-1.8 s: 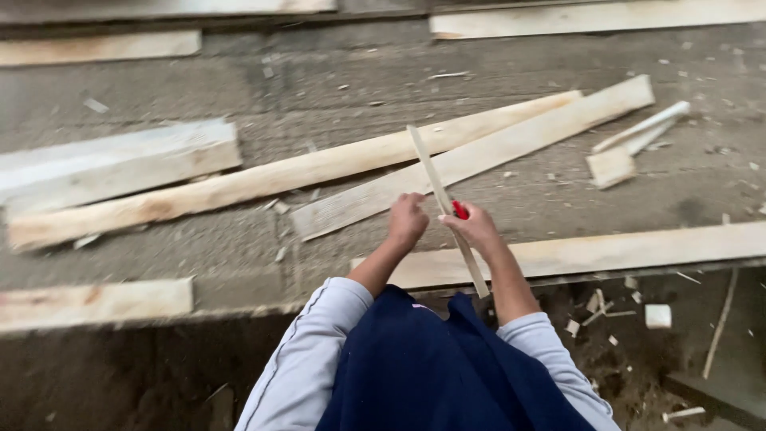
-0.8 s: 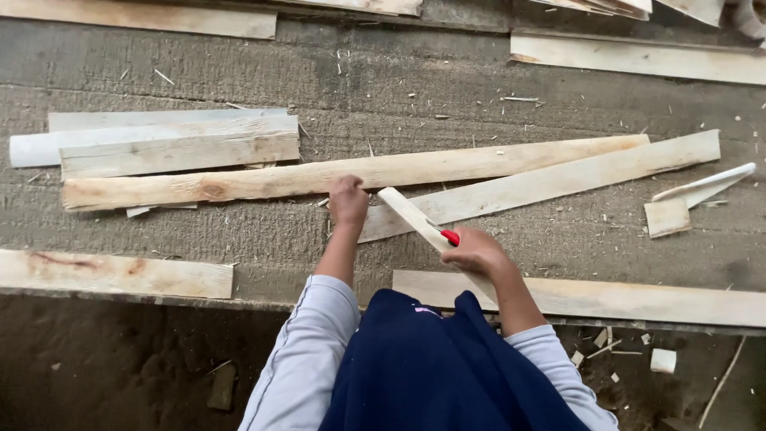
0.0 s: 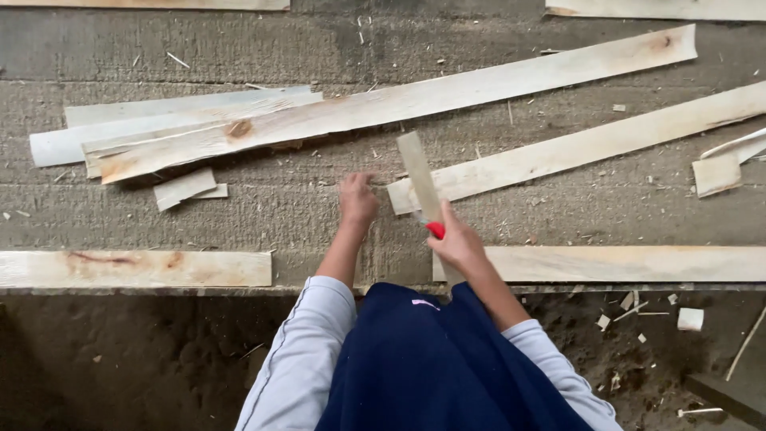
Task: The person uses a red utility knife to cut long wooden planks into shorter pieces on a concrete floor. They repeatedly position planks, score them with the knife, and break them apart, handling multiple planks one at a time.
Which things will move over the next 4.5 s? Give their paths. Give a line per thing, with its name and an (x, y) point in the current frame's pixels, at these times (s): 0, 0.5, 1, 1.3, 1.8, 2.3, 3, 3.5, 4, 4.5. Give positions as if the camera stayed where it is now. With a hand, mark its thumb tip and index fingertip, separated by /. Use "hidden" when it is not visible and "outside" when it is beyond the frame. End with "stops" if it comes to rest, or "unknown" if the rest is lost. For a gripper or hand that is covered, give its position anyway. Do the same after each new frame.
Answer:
red utility knife: (436, 230) (403, 241) (408, 239) (408, 240) (434, 220) (425, 223) (427, 216) (417, 199) (431, 239) (415, 224)
short narrow wooden guide strip: (431, 210) (403, 229) (406, 226) (407, 228) (406, 225) stops
left hand: (368, 191)/(375, 178) (386, 216)/(389, 191) (394, 217)/(391, 189) (398, 221)/(392, 188) (401, 225)/(395, 190) (401, 223)/(397, 191) (402, 224)/(396, 190) stops
right hand: (429, 239)/(444, 202) (398, 250)/(416, 216) (400, 248)/(418, 216) (400, 248)/(417, 215) (417, 233)/(427, 223) (413, 231)/(422, 219) (413, 225)/(423, 218) (404, 204)/(417, 200) (399, 203)/(412, 199) (405, 229)/(418, 225)

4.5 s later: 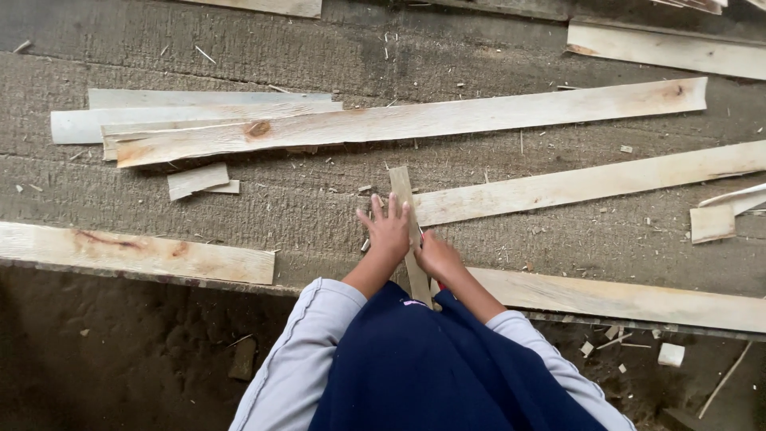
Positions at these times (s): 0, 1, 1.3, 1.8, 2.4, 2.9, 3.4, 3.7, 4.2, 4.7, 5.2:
red utility knife: (423, 242) (436, 254) (438, 268) (437, 268) (436, 252) (418, 231) (423, 221) (434, 256) (434, 262) (419, 238) hidden
right hand: (413, 246)/(426, 243) (406, 222)/(418, 214) (404, 237)/(424, 233) (412, 226)/(425, 225) (405, 217)/(417, 211) (406, 242)/(423, 237) (414, 225)/(426, 223) (406, 216)/(418, 212) (408, 227)/(419, 223) (412, 250)/(423, 244) (416, 249)/(423, 248)

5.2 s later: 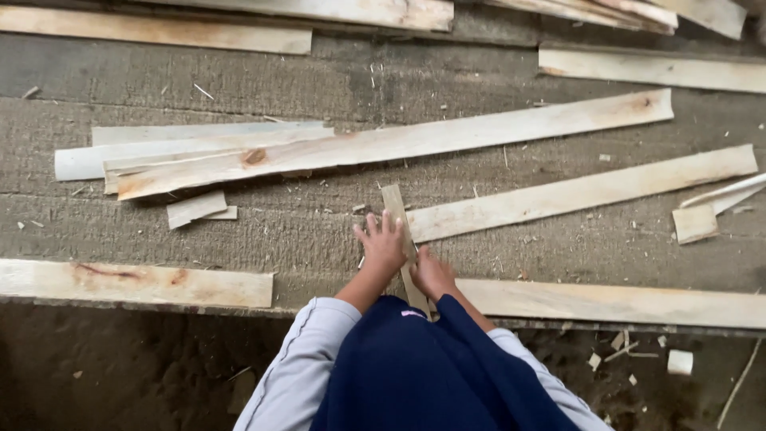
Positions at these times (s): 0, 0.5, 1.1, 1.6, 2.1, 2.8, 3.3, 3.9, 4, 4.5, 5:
short narrow wooden guide strip: (406, 250) (399, 229) (453, 183) stops
long pale wooden plank: (574, 194) (574, 194) (579, 194) (588, 190) (599, 186) (595, 193) stops
left hand: (405, 257)/(399, 222) (389, 237)/(390, 210) (411, 247)/(403, 223) (411, 238)/(409, 236) (419, 231)/(414, 226) (421, 229)/(413, 231) (418, 227)/(411, 232) (411, 229)/(409, 232) stops
right hand: (413, 264)/(419, 263) (409, 270)/(421, 258) (439, 226)/(439, 207) (434, 228)/(442, 225) (438, 225)/(443, 220) (432, 235)/(440, 232) (423, 249)/(430, 249) (422, 251)/(422, 246) stops

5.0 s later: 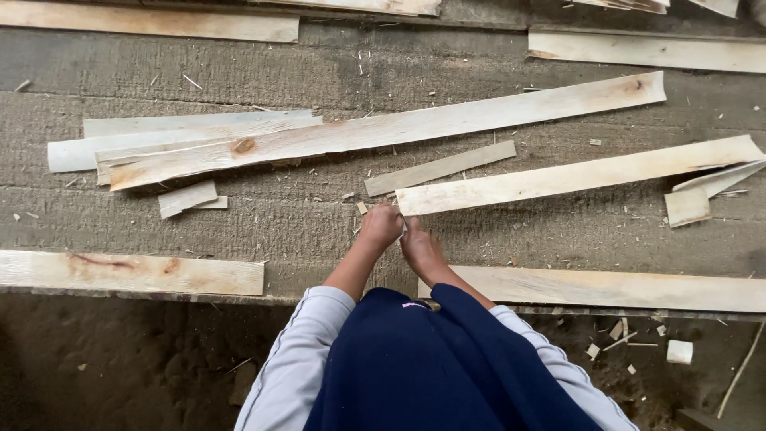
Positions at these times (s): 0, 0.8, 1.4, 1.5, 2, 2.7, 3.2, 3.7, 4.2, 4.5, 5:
red utility knife: hidden (433, 208) (447, 181) (448, 184) (451, 182) (380, 243) (379, 244) (377, 246) (422, 249) (425, 255) (439, 218)
long pale wooden plank: (579, 174) (595, 173) (600, 171) (600, 173) (536, 194) (450, 274) (445, 274) (442, 274) (444, 271) (443, 273) (453, 269)
small rectangular wood piece: hidden (412, 150) (414, 124) stops
left hand: (399, 218)/(399, 223) (397, 191)/(405, 167) (412, 222)/(412, 210) (416, 214)/(414, 194) (352, 197)/(350, 187) (358, 281)/(347, 240) (353, 278)/(346, 242) (353, 278)/(345, 243) (352, 277)/(353, 243) (356, 264)/(358, 248) (411, 246)/(410, 231)
right hand: (403, 235)/(407, 234) (425, 219)/(431, 215) (445, 197)/(452, 183) (446, 200)/(452, 189) (439, 192)/(453, 191) (365, 258)/(381, 247) (366, 256)/(381, 250) (367, 258)/(381, 249) (419, 263)/(423, 254) (424, 271)/(424, 255) (435, 223)/(440, 221)

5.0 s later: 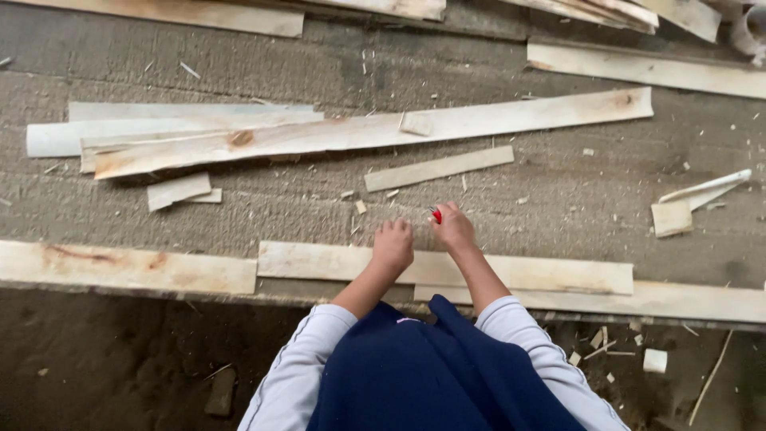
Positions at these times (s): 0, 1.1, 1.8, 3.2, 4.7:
red utility knife: (437, 217) (441, 210) (434, 279) (429, 274) (439, 270)
short narrow wooden guide strip: (439, 168) (401, 189) (407, 226) (410, 218) (407, 216)
left hand: (407, 244)/(407, 229) (400, 201)/(399, 198) (402, 244)/(401, 221) (400, 284)/(408, 251) (400, 288)/(407, 251)
right hand: (433, 221)/(437, 219) (428, 219)/(430, 210) (427, 290)/(428, 282) (419, 280)/(423, 268) (430, 270)/(435, 268)

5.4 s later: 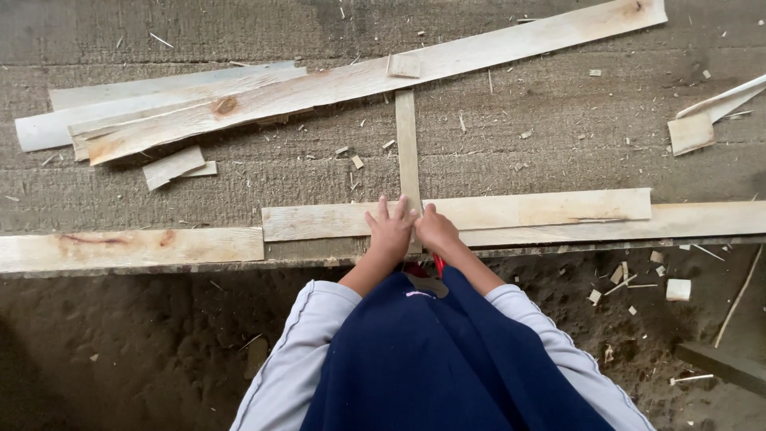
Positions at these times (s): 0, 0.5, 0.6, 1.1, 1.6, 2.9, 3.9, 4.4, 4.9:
red utility knife: (438, 260) (436, 292) (440, 298) (437, 259) (437, 252) (433, 251) hidden hidden (456, 182)
short narrow wooden guide strip: (408, 170) (408, 171) (408, 170) (409, 171) (409, 170) (409, 171) (408, 172) (408, 167) (419, 127)
left hand: (409, 238)/(414, 214) (407, 236)/(412, 213) (409, 241)/(413, 213) (410, 240)/(413, 212) (410, 241)/(412, 213) (409, 237)/(412, 211) (412, 242)/(413, 213) (392, 230)/(396, 196) (396, 223)/(401, 200)
right hand: (420, 215)/(426, 214) (421, 246)/(428, 244) (422, 253)/(429, 252) (422, 216)/(428, 215) (413, 209)/(427, 213) (419, 210)/(428, 211) (420, 263)/(429, 260) (410, 243)/(426, 227) (447, 192)/(452, 187)

